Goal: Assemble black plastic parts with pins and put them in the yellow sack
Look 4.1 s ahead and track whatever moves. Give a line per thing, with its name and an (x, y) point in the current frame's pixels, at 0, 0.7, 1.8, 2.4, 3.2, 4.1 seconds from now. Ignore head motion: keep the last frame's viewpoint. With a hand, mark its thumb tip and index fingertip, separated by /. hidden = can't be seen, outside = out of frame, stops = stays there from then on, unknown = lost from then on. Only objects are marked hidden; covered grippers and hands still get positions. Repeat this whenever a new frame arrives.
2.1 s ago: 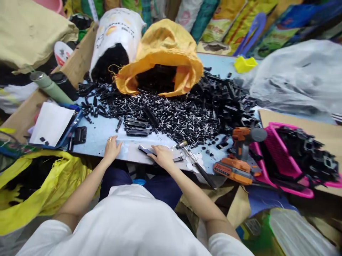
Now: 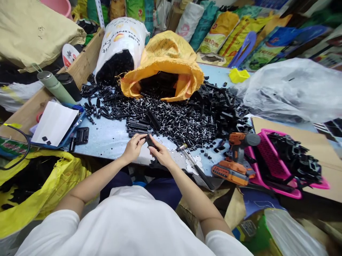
black hinged plastic piece: (150, 142) (147, 154) (148, 154) (145, 154) (138, 152) (159, 199)
black plastic channel strip: (154, 164) (165, 158) (167, 159) (172, 156) (172, 156) (176, 209)
left hand: (144, 140)/(148, 136) (136, 152)/(138, 149) (135, 148)/(131, 149) (140, 151)/(136, 149) (142, 159)/(142, 160) (147, 187)/(158, 190)
right hand: (149, 148)/(148, 136) (167, 160)/(167, 151) (169, 150)/(169, 149) (148, 152)/(147, 150) (142, 157)/(139, 150) (179, 186)/(158, 181)

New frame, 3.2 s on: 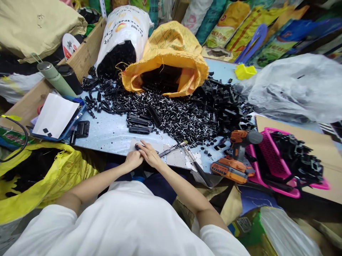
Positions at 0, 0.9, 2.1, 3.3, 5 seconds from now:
black hinged plastic piece: (139, 146) (157, 191) hidden hidden hidden
black plastic channel strip: (167, 151) (174, 201) hidden hidden hidden
black hinged plastic piece: (154, 116) (154, 116) (157, 119) (152, 143) (146, 149)
left hand: (143, 153)/(142, 154) (145, 178)/(156, 182) (131, 114)/(126, 110) (143, 140)/(146, 134) (143, 150)/(148, 146)
right hand: (143, 151)/(139, 144) (178, 179)/(157, 175) (158, 122)/(160, 116) (152, 138)/(149, 130) (212, 113)/(214, 116)

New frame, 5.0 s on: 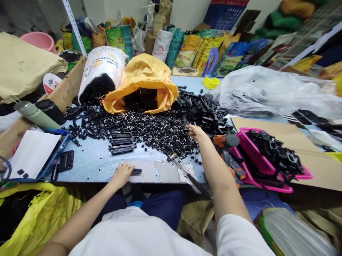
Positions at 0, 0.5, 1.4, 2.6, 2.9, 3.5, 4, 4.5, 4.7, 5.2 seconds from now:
black hinged plastic piece: (134, 171) (131, 172) (130, 173) (133, 169) (122, 165) (125, 168) (129, 172) (134, 170) stops
black plastic channel strip: (186, 127) (148, 180) (144, 178) (144, 172) (144, 171) (145, 170) (143, 177) (147, 175) stops
left hand: (131, 173)/(136, 167) (139, 173)/(140, 169) (141, 184)/(139, 168) (137, 177)/(137, 167) (150, 161)/(149, 155) (147, 174)/(145, 159) (142, 183)/(139, 171) (143, 147)/(143, 147) (129, 155)/(128, 158) (125, 166)/(124, 168)
right hand: (188, 125)/(190, 128) (151, 182)/(151, 176) (146, 181)/(151, 176) (145, 175)/(149, 171) (147, 169)/(149, 167) (147, 172)/(149, 170) (148, 179)/(152, 175) (146, 151)/(147, 150) (148, 151)/(147, 147) (142, 148)/(141, 146)

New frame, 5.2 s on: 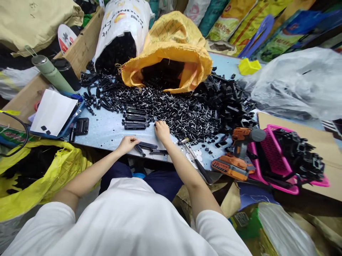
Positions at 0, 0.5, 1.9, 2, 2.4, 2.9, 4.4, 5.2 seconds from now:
black hinged plastic piece: (147, 146) (147, 146) (152, 148) (152, 147) (153, 185) (134, 133) stops
black plastic channel strip: (159, 152) (159, 152) (160, 154) (159, 154) (166, 192) hidden hidden hidden
black hinged plastic piece: hidden hidden hidden hidden hidden hidden (173, 109) (156, 140)
left hand: (139, 140)/(137, 142) (137, 139)/(135, 137) (150, 153)/(151, 146) (152, 149)/(148, 146) (141, 171)/(151, 175) (141, 132)/(141, 123) (137, 142)/(140, 137) (149, 138)/(151, 131)
right hand: (157, 127)/(155, 125) (159, 133)/(157, 132) (162, 155)/(168, 153) (162, 154)/(169, 155) (164, 170)/(151, 169) (156, 105)/(155, 104) (173, 112)/(174, 106) (156, 145)/(155, 133)

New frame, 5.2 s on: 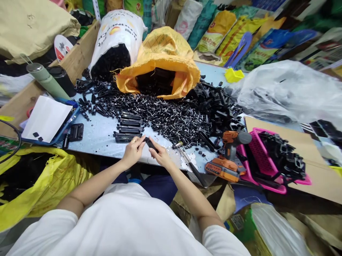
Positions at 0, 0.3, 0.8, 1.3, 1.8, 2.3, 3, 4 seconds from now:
black hinged plastic piece: (150, 144) (151, 145) (158, 145) (150, 153) (146, 144) (144, 148) (148, 152) (144, 152)
black plastic channel strip: hidden hidden hidden hidden hidden (209, 116) (168, 162) (174, 158)
left hand: (143, 143)/(145, 135) (144, 142)/(148, 132) (151, 145)/(157, 135) (141, 150)/(139, 141) (147, 144)/(148, 144) (142, 150)/(144, 146) (149, 154)/(153, 150) (152, 161)/(149, 152)
right hand: (151, 149)/(149, 137) (152, 150)/(154, 135) (154, 151)/(156, 136) (163, 137)/(163, 129) (208, 119)/(209, 118) (205, 114)/(206, 115) (159, 165)/(162, 161) (159, 159)/(160, 156)

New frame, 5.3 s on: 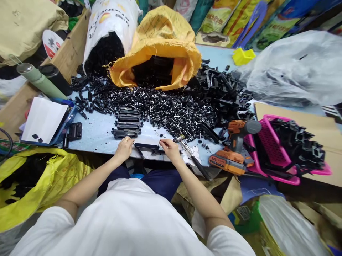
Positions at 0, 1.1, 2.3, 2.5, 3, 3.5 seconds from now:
black hinged plastic piece: (145, 146) (148, 146) (139, 148) (136, 147) (151, 150) (137, 164)
black plastic channel strip: (158, 152) (158, 152) (158, 152) (158, 152) (154, 158) (142, 170)
left hand: (132, 142)/(136, 140) (136, 144)/(139, 141) (143, 152)/(138, 155) (139, 151)/(137, 154) (148, 154)/(149, 147) (141, 155)/(135, 158)
right hand: (161, 142)/(160, 142) (160, 154)/(158, 145) (137, 147)/(132, 139) (138, 147)/(135, 139) (160, 159)/(167, 154) (155, 169)/(161, 165)

